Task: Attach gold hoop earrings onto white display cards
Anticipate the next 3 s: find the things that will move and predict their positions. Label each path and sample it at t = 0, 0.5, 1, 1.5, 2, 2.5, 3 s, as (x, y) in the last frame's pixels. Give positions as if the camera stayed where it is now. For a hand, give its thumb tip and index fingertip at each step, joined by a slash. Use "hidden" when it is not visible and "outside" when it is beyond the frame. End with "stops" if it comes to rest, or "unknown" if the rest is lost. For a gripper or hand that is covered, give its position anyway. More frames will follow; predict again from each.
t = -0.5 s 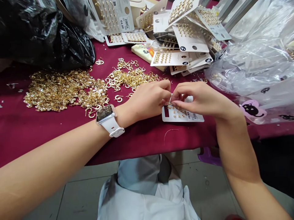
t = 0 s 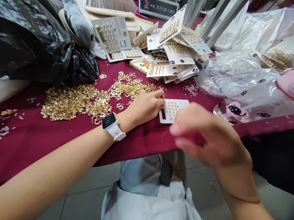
white earring display card: (174, 111) (178, 111) (179, 111) (178, 111) (181, 110) (178, 114) (176, 114)
left hand: (163, 104)/(160, 108) (169, 110)/(162, 108) stops

